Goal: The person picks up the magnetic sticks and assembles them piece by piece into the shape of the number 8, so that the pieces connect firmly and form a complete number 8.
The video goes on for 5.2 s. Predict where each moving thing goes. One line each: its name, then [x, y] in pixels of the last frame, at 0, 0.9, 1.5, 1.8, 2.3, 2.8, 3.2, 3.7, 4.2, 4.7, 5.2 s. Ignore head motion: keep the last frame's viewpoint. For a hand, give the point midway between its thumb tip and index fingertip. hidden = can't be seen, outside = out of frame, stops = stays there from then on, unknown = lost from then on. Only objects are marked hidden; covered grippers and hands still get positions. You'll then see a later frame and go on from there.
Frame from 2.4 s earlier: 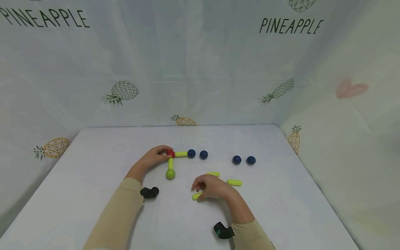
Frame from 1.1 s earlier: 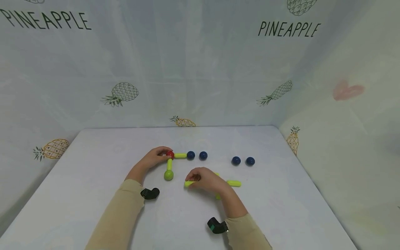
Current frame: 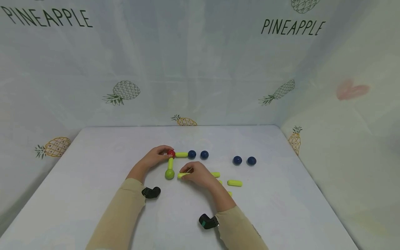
right hand: [180, 178] [178, 176] [178, 176] [179, 175] [189, 169] [200, 158] [203, 156] [202, 158] [200, 159] [200, 161] [197, 165]

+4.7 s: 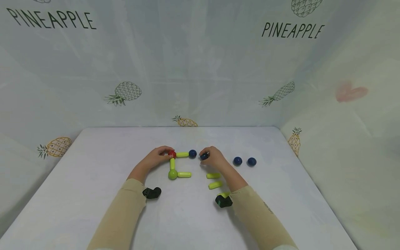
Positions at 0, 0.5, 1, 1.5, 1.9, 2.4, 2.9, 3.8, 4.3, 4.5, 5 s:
dark blue magnetic ball: [204, 156] [202, 161] [200, 166] [198, 170] [197, 172] stops
right hand: [200, 161] [198, 166] [195, 171] [193, 177] [192, 179] [191, 177] [189, 178] [188, 177] [190, 176] stops

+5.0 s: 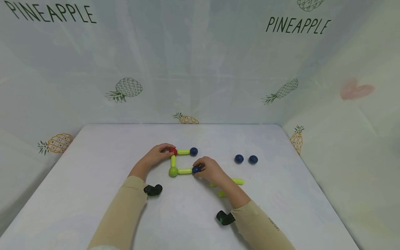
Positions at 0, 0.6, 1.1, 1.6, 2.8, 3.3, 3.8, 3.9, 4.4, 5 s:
lime green magnetic stick: hidden hidden [215, 174] [216, 175] [216, 171] [211, 167] [207, 161] [205, 161] [200, 160] [199, 159]
left hand: [174, 152] [174, 152] [174, 152] [174, 152] [174, 152] [174, 151] [171, 152] [170, 153] [170, 159] [173, 170]
right hand: [194, 173] [202, 175] [211, 176] [215, 178] [214, 174] [209, 170] [203, 162] [202, 161] [197, 159] [196, 158]

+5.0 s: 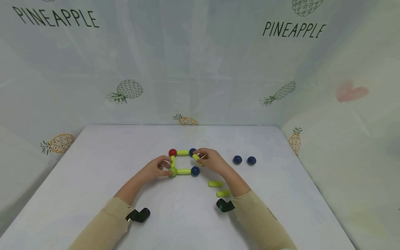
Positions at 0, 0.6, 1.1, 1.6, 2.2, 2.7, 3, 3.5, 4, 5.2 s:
magnetic stick and ball assembly: [181, 153] [180, 153] [180, 153] [180, 153] [181, 153] [181, 153] [181, 153] [184, 151] [189, 148] [195, 145]
lime green magnetic stick: [184, 172] [184, 172] [184, 172] [184, 172] [184, 172] [184, 172] [186, 171] [189, 169] [193, 166] [200, 161]
dark blue magnetic ball: [196, 171] [196, 171] [196, 171] [196, 171] [196, 171] [196, 171] [197, 170] [200, 167] [204, 165] [210, 161]
lime green magnetic stick: [198, 160] [195, 158] [195, 159] [195, 159] [195, 160] [195, 161] [195, 160] [198, 158] [202, 155] [209, 152]
left hand: [172, 170] [172, 172] [172, 173] [172, 172] [172, 172] [172, 172] [173, 172] [178, 170] [183, 166] [191, 160]
right hand: [195, 159] [194, 158] [194, 159] [194, 158] [195, 159] [196, 161] [199, 163] [207, 171] [210, 180] [214, 186]

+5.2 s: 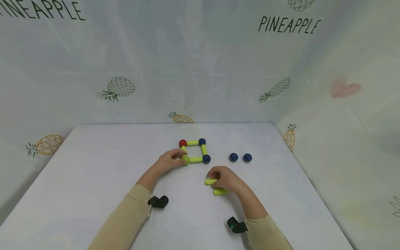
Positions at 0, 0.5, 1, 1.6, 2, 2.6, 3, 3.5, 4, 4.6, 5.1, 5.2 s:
lime green magnetic stick: [212, 182] [206, 177] [200, 173] [194, 173] [190, 173] [188, 173] stops
right hand: [210, 184] [204, 179] [198, 175] [192, 171] [188, 171] [187, 171] [187, 170] [186, 170] [195, 168] [210, 162] [224, 157] [225, 157]

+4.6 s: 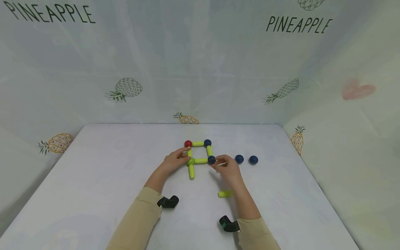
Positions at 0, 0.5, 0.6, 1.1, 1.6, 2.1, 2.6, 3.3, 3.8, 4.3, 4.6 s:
dark blue magnetic ball: [239, 159] [239, 159] [239, 159] [239, 159] [240, 161] [240, 163] [229, 163] [214, 170] [205, 174] [201, 176] [198, 178]
right hand: [215, 164] [229, 158] [231, 158] [235, 158] [235, 162] [236, 164] [226, 164] [211, 171] [203, 176] [199, 179] [196, 180]

